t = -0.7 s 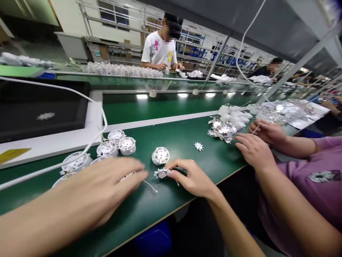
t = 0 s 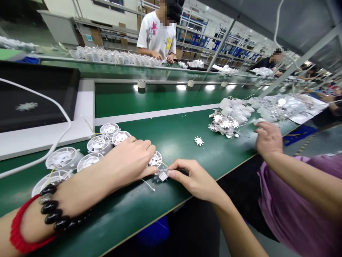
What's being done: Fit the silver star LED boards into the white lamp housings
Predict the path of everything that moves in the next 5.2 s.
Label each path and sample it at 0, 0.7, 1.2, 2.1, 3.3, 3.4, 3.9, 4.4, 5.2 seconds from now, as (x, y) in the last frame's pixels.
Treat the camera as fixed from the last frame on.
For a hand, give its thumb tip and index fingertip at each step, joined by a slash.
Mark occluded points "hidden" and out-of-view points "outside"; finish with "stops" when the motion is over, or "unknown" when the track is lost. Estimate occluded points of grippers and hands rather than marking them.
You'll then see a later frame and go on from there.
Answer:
white round lamp housing: (155, 159) (152, 164) (152, 165) (152, 167) (160, 152) stops
silver star LED board: (162, 175) (155, 158) (153, 162) (154, 164) (160, 149) stops
white round lamp housing: hidden (118, 184) (118, 184) (118, 184) hidden hidden hidden (135, 190) (135, 190)
silver star LED board: hidden hidden hidden hidden hidden hidden hidden (211, 120) (157, 142)
left hand: (155, 169)/(147, 158) (146, 168)/(153, 154) unknown
right hand: (166, 172)/(165, 178) (156, 158)/(168, 165) (154, 162)/(166, 173) (163, 168)/(163, 174) (196, 145)/(191, 134) (209, 140)/(206, 133) (212, 123)/(217, 119) (210, 102)/(210, 108) (177, 108)/(185, 113)

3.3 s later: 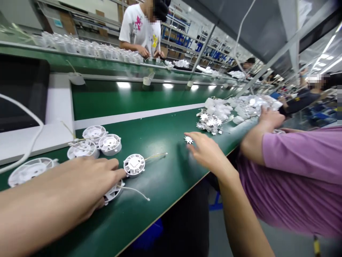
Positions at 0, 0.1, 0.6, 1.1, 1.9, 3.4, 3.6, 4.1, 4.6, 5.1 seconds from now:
white round lamp housing: hidden hidden hidden (132, 196) (132, 196) (132, 196) (132, 196) (132, 196) (141, 187) hidden
silver star LED board: hidden hidden hidden (201, 119) (123, 158) hidden hidden hidden (131, 217) (148, 198)
right hand: (188, 144)/(182, 133) (199, 138)/(195, 132) (201, 121)/(204, 118) (199, 102)/(199, 108) (172, 109)/(179, 114) (157, 160)/(160, 171) (157, 173)/(160, 178) (141, 180)/(158, 184) (143, 201)/(158, 200) (159, 190)/(166, 195)

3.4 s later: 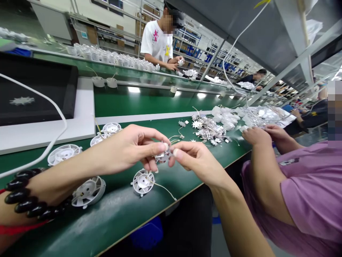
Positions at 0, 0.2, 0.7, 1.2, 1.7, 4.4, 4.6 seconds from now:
white round lamp housing: (143, 182) (143, 182) (143, 182) (148, 182) hidden (144, 172) (155, 146)
silver star LED board: (163, 154) (164, 158) (157, 158) (155, 194) (166, 184) (144, 168) (154, 143)
left hand: (176, 150)/(172, 151) (179, 152)/(172, 156) (166, 159)/(159, 164) (142, 201)/(136, 183) unknown
right hand: (168, 151)/(168, 164) (169, 160)/(169, 169) (153, 168)/(165, 176) (151, 189)/(163, 193) (165, 183)/(170, 190) (145, 178)/(148, 159) (159, 149)/(161, 130)

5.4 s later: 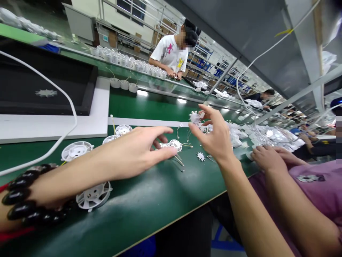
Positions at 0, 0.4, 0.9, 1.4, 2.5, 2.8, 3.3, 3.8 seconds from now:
white round lamp housing: (94, 195) (94, 195) (94, 195) (94, 195) (141, 208) stops
silver star LED board: (196, 119) (174, 150) (174, 166) (50, 249) (162, 239) (143, 204) stops
left hand: (178, 147)/(174, 133) (193, 152)/(180, 154) (177, 170)/(175, 174) (74, 163)/(67, 177) (143, 224)/(150, 195) (135, 218)/(148, 172) (140, 220)/(148, 193) (142, 217)/(149, 195)
right hand: (190, 124)/(194, 105) (178, 158)/(159, 130) (176, 165)/(179, 180) (78, 223)/(78, 234) (167, 225)/(168, 238) (155, 195)/(152, 212) (149, 202)/(161, 217) (149, 205)/(161, 222)

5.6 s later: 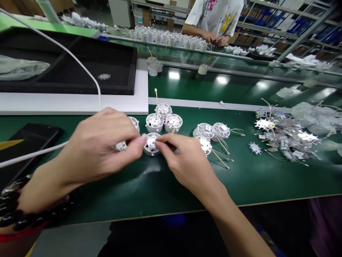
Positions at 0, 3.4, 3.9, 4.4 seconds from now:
white round lamp housing: (152, 143) (178, 173) stops
silver star LED board: hidden hidden (209, 151) (237, 141)
left hand: (144, 140)/(136, 151) (222, 163)/(230, 169) (252, 144)/(232, 153) (222, 135)/(206, 148)
right hand: (157, 142)/(151, 146) (276, 141)/(262, 154) (248, 116)/(234, 138) (255, 118)/(233, 113)

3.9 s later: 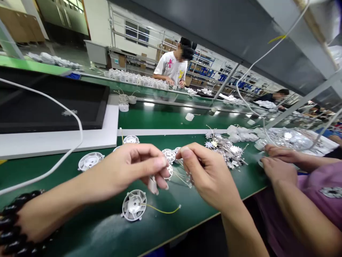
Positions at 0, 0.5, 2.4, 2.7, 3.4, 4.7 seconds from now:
silver star LED board: (155, 178) (181, 165) (181, 165) (169, 173) (171, 165) (157, 182)
left hand: (174, 169)/(167, 177) (165, 164)/(159, 175) unknown
right hand: (177, 149)/(175, 163) (191, 146)/(181, 142) (189, 158)/(177, 137) (161, 185)/(156, 145) (169, 164)/(179, 129) (161, 181)/(156, 173)

